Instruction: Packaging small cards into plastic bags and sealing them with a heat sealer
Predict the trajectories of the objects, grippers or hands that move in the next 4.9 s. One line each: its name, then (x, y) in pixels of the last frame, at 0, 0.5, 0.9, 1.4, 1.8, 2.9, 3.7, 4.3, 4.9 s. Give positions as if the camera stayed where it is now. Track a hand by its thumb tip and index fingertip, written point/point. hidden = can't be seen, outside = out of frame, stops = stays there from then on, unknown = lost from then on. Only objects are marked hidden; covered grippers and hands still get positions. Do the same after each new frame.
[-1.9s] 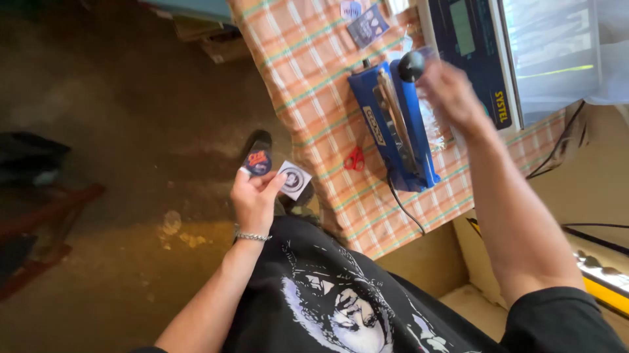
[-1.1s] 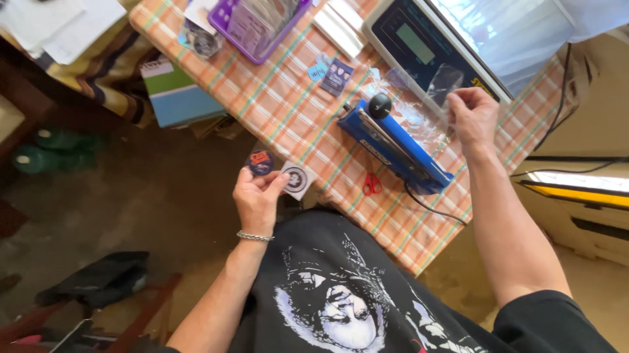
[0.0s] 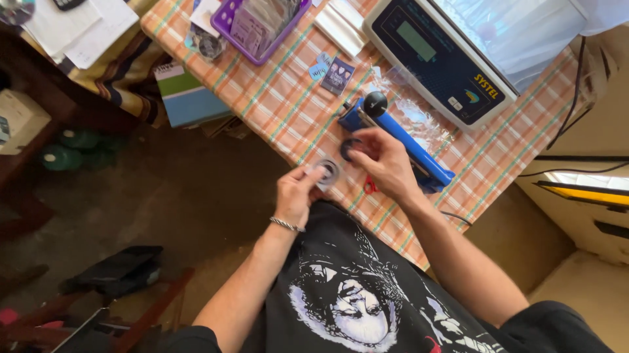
white square sticker with round logo: (326, 173) (343, 85) (359, 126) (379, 142) (389, 147) (389, 149) (343, 152) (217, 52) hidden
blue heat sealer with black knob: (400, 145) (400, 145) (400, 145) (400, 145) (392, 151) (395, 147) (385, 151) (382, 148) (396, 146)
left hand: (322, 169)/(321, 170) (338, 85)/(340, 91) (353, 127)/(356, 135) (373, 143)/(370, 154) (377, 151)/(376, 162) (377, 151)/(376, 157) (327, 154)/(332, 159) (188, 46)/(194, 44) (288, 184)/(293, 188)
right hand: (342, 153)/(350, 131) (412, 97)/(421, 76) (419, 127)/(427, 112) (406, 102)/(408, 89) (368, 115)/(363, 103) (363, 109)/(365, 106) (360, 109)/(363, 107) (358, 111)/(362, 110) (387, 123)/(386, 123)

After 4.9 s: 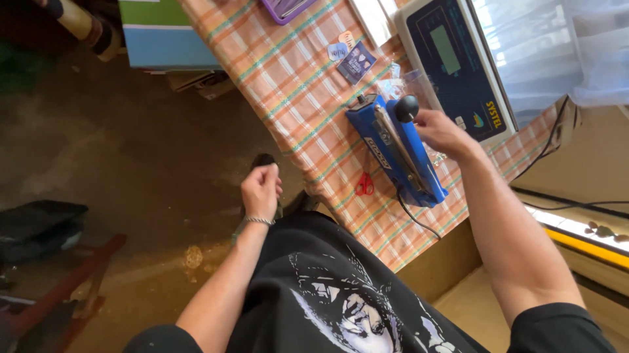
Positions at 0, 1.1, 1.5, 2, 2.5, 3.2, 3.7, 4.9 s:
dark round sticker with red lettering: hidden (393, 172) (366, 182) outside outside stops
small clear plastic bag: hidden hidden hidden hidden hidden hidden (405, 118) (471, 43)
left hand: (274, 166)/(278, 172) (395, 189)/(391, 188) (373, 187)/(371, 184) outside outside (326, 77)/(318, 68) (333, 88)/(319, 76) outside
right hand: (400, 126)/(397, 125) (409, 184)/(417, 172) (412, 219)/(419, 196) (375, 236)/(376, 226) (337, 233)/(337, 227) (456, 142)/(453, 144) (408, 121)/(413, 122) (470, 34)/(475, 29)

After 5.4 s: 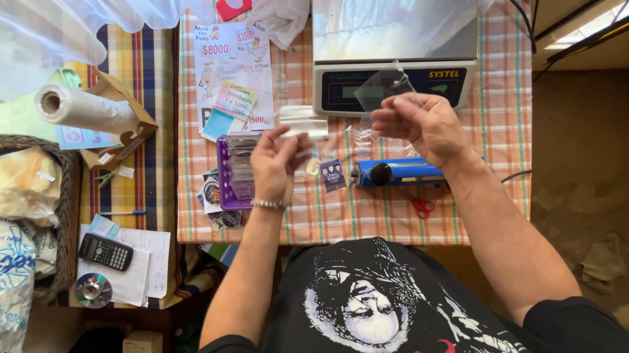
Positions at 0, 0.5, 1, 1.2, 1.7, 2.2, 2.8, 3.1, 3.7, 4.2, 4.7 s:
purple card with guitar picks: (333, 176) (333, 176) (333, 176) (333, 176) (333, 176) (333, 175) (359, 162) (384, 201) (382, 200) (385, 182) (382, 192)
small clear plastic bag: (384, 90) (389, 156) (377, 181) (382, 179) (369, 212) (374, 209) (381, 205) (385, 203) (387, 202) (385, 185) (387, 194)
small clear plastic bag: (310, 145) (305, 206) hidden hidden hidden hidden hidden hidden hidden hidden hidden
left hand: (292, 140)/(287, 129) (317, 211)/(309, 196) (366, 179)/(372, 180) (383, 183)/(386, 184) (364, 221)/(355, 220) (334, 171)/(327, 180) (356, 165)/(348, 151) (368, 194)/(378, 188) (382, 212)/(355, 148) (381, 201)/(361, 179) (396, 224)/(381, 199)
right hand: (398, 101)/(383, 104) (407, 154)/(405, 146) (403, 174)/(398, 173) (401, 177)/(396, 173) (378, 216)/(376, 221) (387, 217)/(383, 220) (398, 216)/(397, 215) (393, 207)/(394, 208) (400, 198)/(397, 196) (405, 217)/(400, 211) (405, 214)/(397, 212)

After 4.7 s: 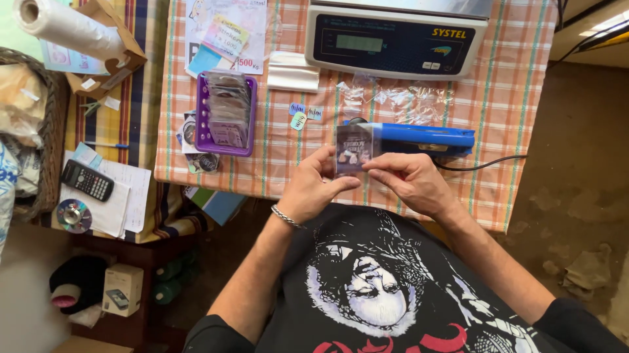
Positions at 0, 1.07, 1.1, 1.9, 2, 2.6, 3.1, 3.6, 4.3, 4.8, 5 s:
purple card with guitar picks: (355, 149) (355, 168) (353, 165) (324, 185) (316, 185) (318, 224) (300, 187) (345, 218) (284, 228) (282, 200) (279, 197)
small clear plastic bag: (357, 150) (357, 166) (354, 165) (331, 182) (323, 183) (324, 218) (303, 184) (348, 213) (287, 222) (284, 196) (280, 194)
left hand: (361, 182)/(351, 155) (355, 173)/(354, 178) (354, 172)/(353, 177) (330, 191)/(331, 192) (325, 188)/(325, 190) (314, 218)/(311, 213) (297, 197)/(298, 199) (339, 225)/(343, 233) (287, 234)/(292, 238) (284, 208)/(291, 211) (281, 204)/(285, 207)
right hand: (372, 173)/(364, 169) (373, 176)/(369, 163) (372, 181)/(368, 164) (332, 208)/(333, 206) (328, 215)/(333, 193) (341, 219)/(347, 218) (371, 157)/(376, 139) (363, 195)/(362, 187) (361, 185)/(349, 176) (356, 214)/(360, 217) (384, 206)/(392, 205)

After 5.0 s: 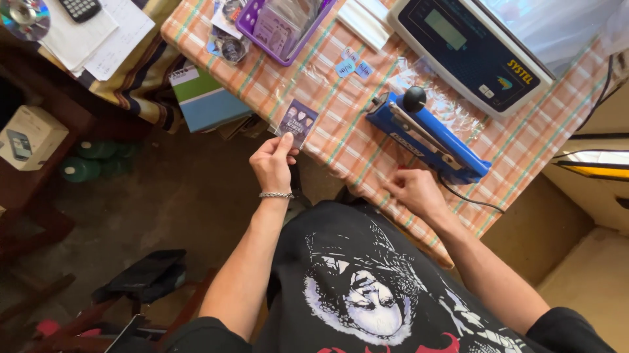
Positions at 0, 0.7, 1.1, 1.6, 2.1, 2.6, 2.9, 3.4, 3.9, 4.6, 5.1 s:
purple card with guitar picks: (297, 124) (403, 138) (408, 143) (410, 147) (411, 147) (413, 145) (413, 148) (354, 186) (335, 186) (391, 206) (393, 190)
small clear plastic bag: (295, 124) (401, 137) (406, 142) (408, 146) (409, 146) (411, 145) (412, 148) (353, 186) (333, 185) (391, 206) (393, 189)
left hand: (290, 134)/(291, 140) (392, 147)/(392, 154) (399, 151)/(400, 154) (401, 154)/(403, 159) (403, 154)/(404, 159) (404, 153)/(404, 159) (408, 159)/(409, 163) (349, 197)/(353, 201) (331, 195)/(332, 201) (382, 204)/(380, 202) (399, 198)/(394, 203)
right hand: (380, 190)/(386, 193) (401, 105)/(397, 95) (392, 107)/(397, 108) (393, 105)/(400, 107) (392, 103)/(399, 97) (393, 99)/(399, 94) (392, 98)/(398, 90) (405, 94)/(404, 96) (411, 117)/(416, 121) (404, 207)/(389, 184) (403, 193)/(402, 175)

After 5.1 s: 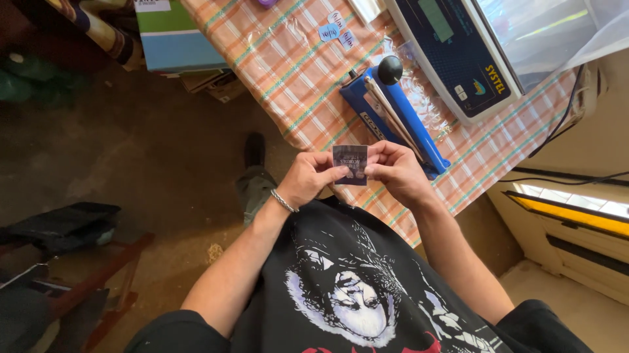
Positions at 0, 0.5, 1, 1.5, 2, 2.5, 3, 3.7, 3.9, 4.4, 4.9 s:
purple card with guitar picks: (350, 165) (366, 116) (383, 124) (381, 124) (383, 128) (385, 133) (288, 161) (246, 155) (247, 154) (249, 164) (250, 163)
small clear plastic bag: (350, 164) (366, 115) (383, 124) (381, 125) (383, 129) (385, 133) (288, 161) (246, 154) (247, 154) (249, 164) (250, 163)
left hand: (353, 172)/(348, 177) (368, 121)/(367, 125) (386, 126)/(381, 140) (386, 127)/(381, 139) (371, 113)/(372, 120) (369, 124)/(371, 133) (270, 163)/(273, 165) (229, 161)/(232, 164) (229, 161)/(234, 164) (233, 171)/(237, 174) (235, 170)/(239, 173)
right hand: (360, 170)/(362, 152) (384, 79)/(388, 49) (377, 82)/(377, 69) (375, 80)/(377, 68) (373, 81)/(377, 72) (375, 84)/(378, 74) (375, 75)/(376, 64) (406, 98)/(411, 96) (404, 95)/(411, 94) (402, 99)/(408, 96) (414, 88)/(412, 80)

